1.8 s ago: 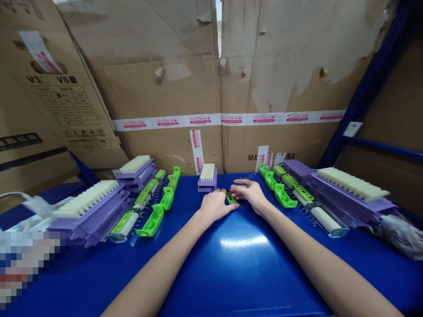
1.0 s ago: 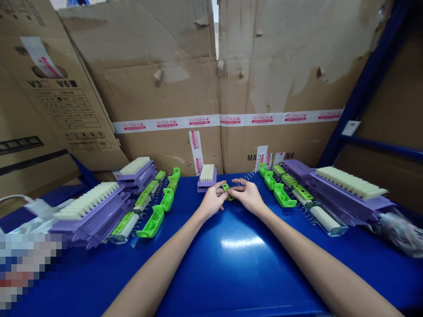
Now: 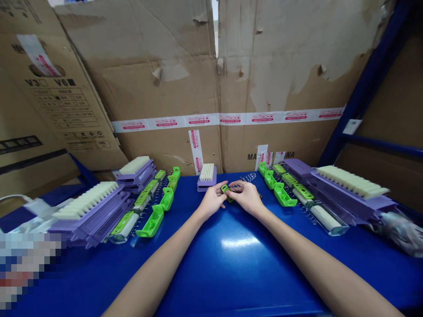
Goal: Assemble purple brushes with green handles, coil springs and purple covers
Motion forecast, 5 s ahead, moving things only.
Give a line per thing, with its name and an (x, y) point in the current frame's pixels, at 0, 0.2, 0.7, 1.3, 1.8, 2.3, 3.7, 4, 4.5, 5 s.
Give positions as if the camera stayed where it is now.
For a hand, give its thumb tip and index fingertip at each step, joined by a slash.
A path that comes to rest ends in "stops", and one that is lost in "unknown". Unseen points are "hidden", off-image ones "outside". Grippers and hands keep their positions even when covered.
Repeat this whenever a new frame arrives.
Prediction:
metal coil spring: (243, 182) (241, 183) (239, 184) (236, 191) (239, 192) (241, 193) (244, 196) (231, 196) (238, 197) (238, 197)
left hand: (230, 195)/(228, 180) (229, 194)/(226, 179) (229, 190)/(227, 179) (229, 191)/(225, 183) (225, 193)/(227, 184) (227, 196)/(229, 185) (230, 200)/(232, 185) (231, 202)/(238, 190) (232, 200)/(239, 192) (229, 200)/(233, 187)

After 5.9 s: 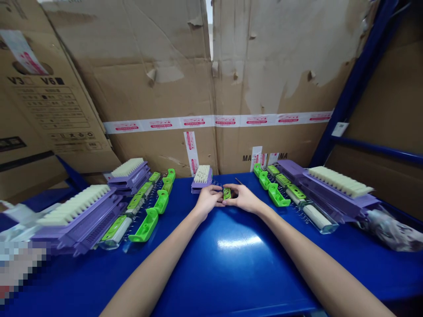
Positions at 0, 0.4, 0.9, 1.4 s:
small green plastic plate: (227, 194) (230, 188) (233, 186) (240, 184)
metal coil spring: (214, 183) (221, 179) (219, 169) (225, 174)
left hand: (224, 193)/(222, 189) (215, 185)/(216, 182) (210, 187)/(209, 177) (213, 193)/(205, 175)
right hand: (223, 204)/(221, 186) (224, 193)/(226, 184) (226, 189)/(232, 177) (237, 188)/(240, 171)

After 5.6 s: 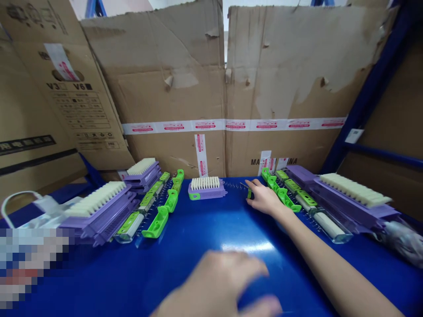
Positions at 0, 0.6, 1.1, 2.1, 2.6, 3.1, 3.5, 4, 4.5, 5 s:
purple brush body with white bristles: (206, 188) (207, 187) (208, 185) (217, 188) (217, 188) (219, 190) (221, 188) (224, 183) (226, 184) (225, 180)
small green plastic plate: (250, 193) (255, 191) (256, 189) (237, 192) (236, 188) (234, 188) (236, 184) (234, 179) (227, 183) (227, 186)
left hand: (270, 307)/(268, 279) (217, 193)/(205, 181) (216, 193)/(206, 180) (223, 201)/(216, 181) (223, 200)/(215, 180) (224, 200)/(217, 182) (226, 195)/(219, 179) (228, 192)/(218, 174) (227, 194)/(228, 182) (226, 194)/(227, 188)
right hand: (249, 198)/(245, 180) (254, 195)/(251, 178) (258, 193)/(251, 175) (237, 203)/(235, 176) (235, 197)/(236, 183) (235, 195)/(236, 182) (235, 191)/(236, 182) (235, 188)/(237, 173) (239, 189)/(233, 174) (238, 190)/(232, 176)

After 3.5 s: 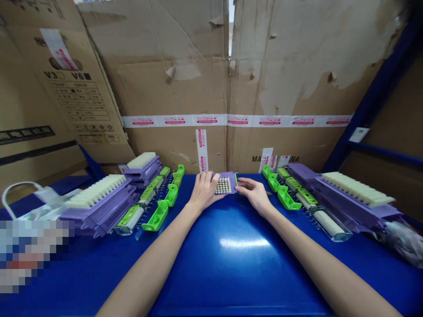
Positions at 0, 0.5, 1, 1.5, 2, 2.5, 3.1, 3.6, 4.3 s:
purple brush body with white bristles: (221, 184) (224, 179) (226, 180) (225, 176) (225, 176) (225, 176) (222, 175) (217, 172) (217, 171)
small green plastic plate: (236, 180) (234, 176) (228, 179) (227, 183) (228, 184) (228, 184) (227, 182) stops
left hand: (226, 192)/(220, 176) (228, 189)/(219, 171) (227, 191)/(228, 178) (226, 190)/(228, 185) (226, 191)/(226, 186) (226, 191)/(227, 186) (225, 189)/(224, 183) (218, 187)/(221, 182) (221, 188)/(222, 182)
right hand: (235, 187)/(236, 179) (235, 185)/(238, 170) (239, 186)/(233, 171) (238, 187)/(232, 172) (238, 187)/(232, 173) (238, 187)/(231, 173) (241, 187)/(234, 172) (246, 189)/(244, 182) (265, 181)/(269, 180)

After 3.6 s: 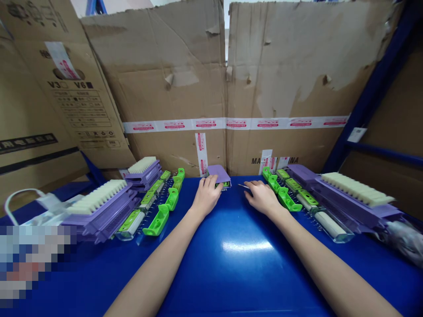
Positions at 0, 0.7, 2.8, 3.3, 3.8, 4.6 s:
clear cap with white insert: (332, 227) (332, 227) hidden (252, 209) (245, 185) (250, 188)
left hand: (219, 190)/(222, 185) (221, 191)/(223, 184) (221, 191)/(222, 180) (218, 189)/(211, 177) (218, 192)/(211, 177) (225, 183)/(213, 169)
right hand: (247, 191)/(245, 184) (265, 183)/(269, 182) unknown

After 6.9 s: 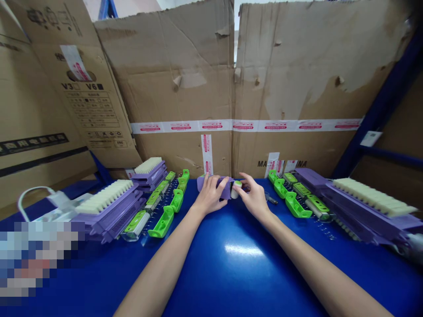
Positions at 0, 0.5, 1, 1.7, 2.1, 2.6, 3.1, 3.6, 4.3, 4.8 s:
purple brush body with white bristles: (216, 187) (217, 187) (217, 186) (223, 183) (234, 180) (233, 179) (231, 181) (233, 186) (230, 188) (231, 190)
clear cap with white insert: (236, 189) (237, 190) (236, 190) (233, 184) (232, 182) (220, 165) (209, 179) (212, 184) stops
left hand: (225, 197)/(229, 177) (227, 196)/(228, 179) (227, 196)/(228, 181) (229, 194)/(225, 176) (235, 195)/(225, 172) (229, 179)/(218, 161) (212, 172)/(212, 171) (218, 178)/(214, 179) (208, 169)/(215, 173) (210, 173)/(219, 178)
right hand: (235, 185)/(238, 173) (236, 186)/(238, 169) (236, 187)/(235, 170) (241, 179)/(240, 170) (246, 176)/(240, 174) (243, 179)/(230, 187) (242, 183)/(242, 177) (244, 181)/(243, 179) (235, 196)/(244, 174) unknown

